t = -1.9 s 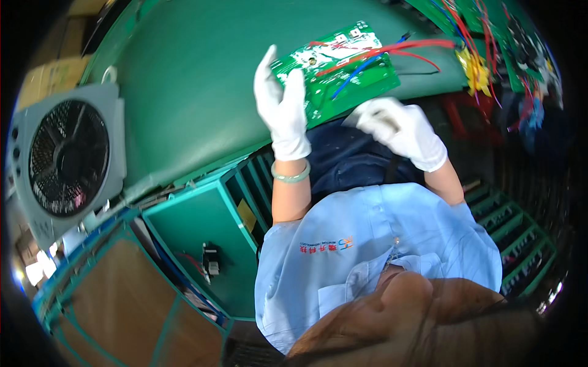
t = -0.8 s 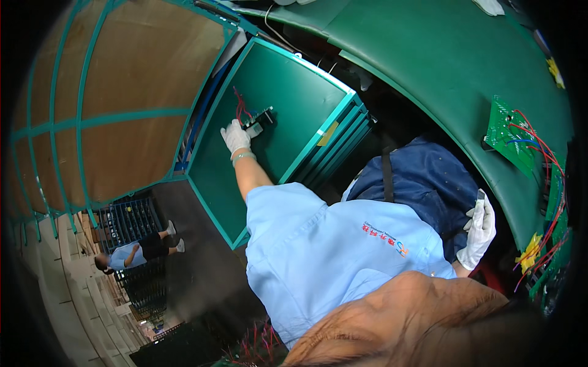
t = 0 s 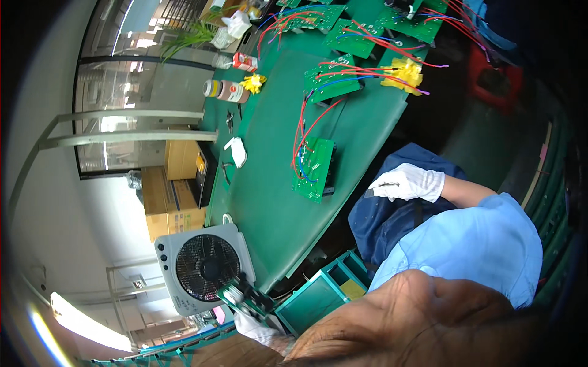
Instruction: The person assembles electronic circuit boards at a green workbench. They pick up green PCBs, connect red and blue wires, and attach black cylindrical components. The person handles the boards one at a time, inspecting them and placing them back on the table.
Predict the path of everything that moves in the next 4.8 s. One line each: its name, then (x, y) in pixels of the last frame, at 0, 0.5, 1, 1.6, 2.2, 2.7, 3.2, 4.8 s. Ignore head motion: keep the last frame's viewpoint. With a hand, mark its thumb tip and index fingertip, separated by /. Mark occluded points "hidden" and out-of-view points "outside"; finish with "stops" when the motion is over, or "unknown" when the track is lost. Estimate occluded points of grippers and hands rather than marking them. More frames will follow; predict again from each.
green circuit board with capacitors and wires: (250, 303) (322, 58) (416, 22) (427, 26) outside outside outside outside
flat metal blade tool: (379, 189) (432, 144) (483, 100) (482, 57) (493, 23) (490, 16) stops
left hand: (255, 298)/(252, 298) (296, 81)/(300, 76) (395, 29)/(397, 27) (409, 32)/(414, 30) (362, 101)/(372, 94) (354, 119)/(362, 113) (353, 118)/(364, 114) unknown
right hand: (379, 194)/(375, 191) (430, 154)/(421, 138) (469, 100)/(459, 82) (469, 53)/(456, 57) (479, 16)/(471, 24) (476, 9)/(469, 17) (477, 9)/(471, 15) (482, 11)/(475, 12)

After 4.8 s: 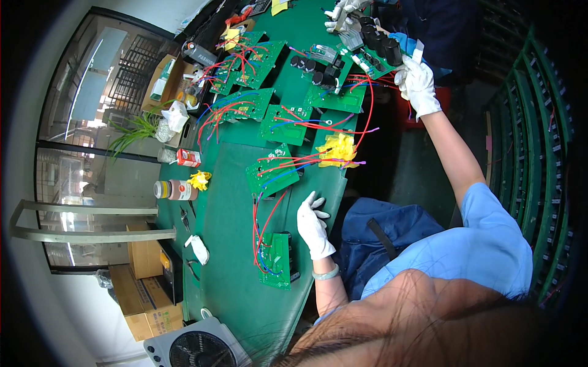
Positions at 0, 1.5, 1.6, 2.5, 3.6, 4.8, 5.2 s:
green circuit board with capacitors and wires: (371, 48) (372, 60) (372, 60) (371, 45) (389, 50) (387, 61) (389, 62)
flat metal blade tool: (417, 53) (422, 56) (422, 56) (422, 40) (434, 41) (432, 48) (433, 50)
right hand: (405, 55)/(398, 58) (409, 58)/(399, 61) (409, 58)/(400, 62) (411, 42)/(398, 47) (424, 43)/(414, 43) (422, 54)/(417, 60) (424, 54)/(415, 57)

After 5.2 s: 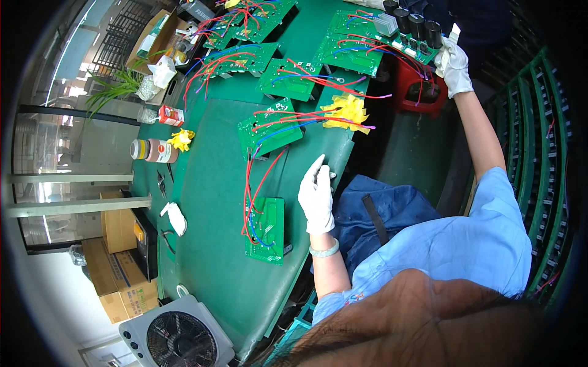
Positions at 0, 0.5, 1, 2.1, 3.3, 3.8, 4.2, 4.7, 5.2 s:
green circuit board with capacitors and wires: (266, 229) (266, 229) (266, 229) (266, 229) (279, 246) stops
green circuit board with capacitors and wires: (410, 35) (400, 30) (358, 20) (350, 25) (350, 25) hidden hidden hidden hidden
flat metal blade tool: (453, 36) (441, 32) hidden hidden (329, 209) (330, 216) stops
left hand: (325, 169)/(322, 159) (325, 170)/(321, 160) (324, 169)/(320, 161) (331, 183)/(326, 169) (270, 265)/(252, 251) (273, 272)/(252, 258) (272, 273)/(249, 258) stops
right hand: (444, 37)/(433, 38) (434, 34)/(429, 37) outside (405, 47)/(399, 42) (317, 216)/(309, 206) (321, 223)/(316, 220) (325, 223)/(308, 216) (323, 221)/(306, 214) (322, 220)/(308, 215)

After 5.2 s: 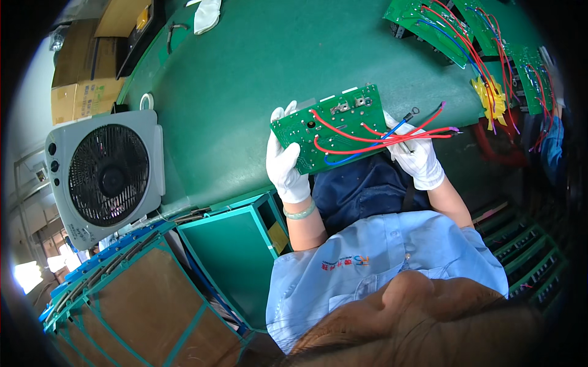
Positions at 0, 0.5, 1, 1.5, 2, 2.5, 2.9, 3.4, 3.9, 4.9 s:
green circuit board with capacitors and wires: (331, 129) (324, 109) (325, 102) (343, 111) (343, 111) (342, 112) (354, 117) (361, 125) (360, 125) (345, 102)
flat metal blade tool: (402, 145) (410, 134) (406, 112) (425, 129) (424, 129) (425, 127) (433, 127) (426, 132) (428, 127) (439, 95)
left hand: (293, 144)/(277, 107) (289, 132)/(264, 105) (301, 127)/(275, 103) (330, 148)/(292, 109) (330, 150)/(291, 110) (332, 151)/(291, 109) (341, 159)/(302, 112) (306, 139)/(317, 122) (319, 140)/(276, 116) (299, 109)/(299, 98)
right hand: (387, 140)/(386, 124) (390, 129)/(383, 104) (386, 115)/(379, 94) (404, 130)/(401, 114) (404, 131)/(400, 116) (405, 128)/(401, 111) (413, 132)/(408, 111) (412, 128)/(411, 110) (415, 128)/(409, 111) (422, 99)/(409, 81)

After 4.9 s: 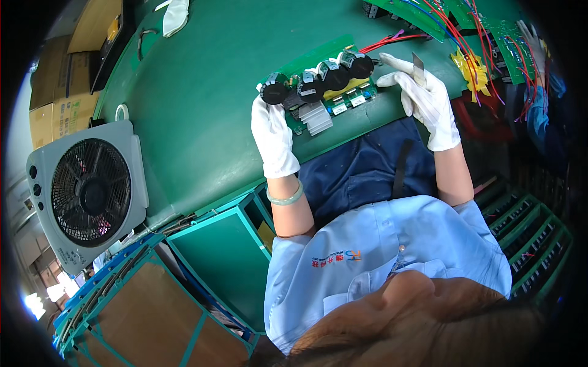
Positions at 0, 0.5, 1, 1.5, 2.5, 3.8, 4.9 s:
green circuit board with capacitors and wires: (322, 87) (320, 85) (320, 84) (323, 82) (249, 85) stops
flat metal blade tool: (418, 71) (411, 79) (409, 81) (401, 76) hidden hidden (450, 164)
left hand: (274, 100)/(273, 89) (273, 99)/(269, 87) (272, 100)/(268, 88) (276, 99)/(272, 86) (218, 134)/(198, 133) (236, 143)/(226, 135) (461, 135)/(431, 78)
right hand: (401, 76)/(386, 59) (396, 83)/(383, 69) (393, 87)/(384, 66) (398, 91)/(387, 84) unknown

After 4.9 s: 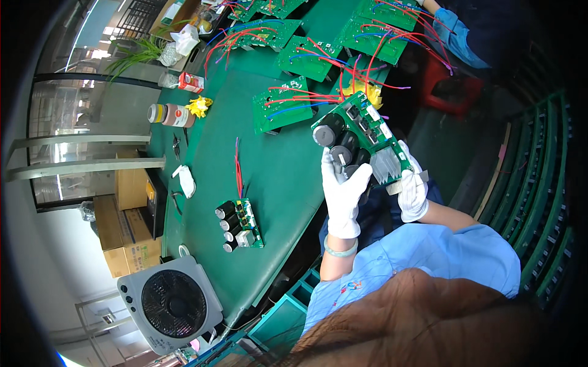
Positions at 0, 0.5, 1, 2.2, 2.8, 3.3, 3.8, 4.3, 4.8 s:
green circuit board with capacitors and wires: (360, 142) (357, 149) (359, 140) outside outside outside outside outside (362, 15)
flat metal blade tool: (404, 183) (406, 186) hidden hidden outside outside outside outside (380, 30)
left hand: (368, 169)/(329, 144) (371, 179)/(328, 147) (381, 176)/(326, 141) outside outside outside (347, 0)/outside (351, 7)/outside (353, 44)/(345, 14)
right hand: (406, 170)/(401, 148) (395, 176)/(390, 160) (406, 192)/(406, 183) outside outside outside outside outside (395, 53)/(393, 43)

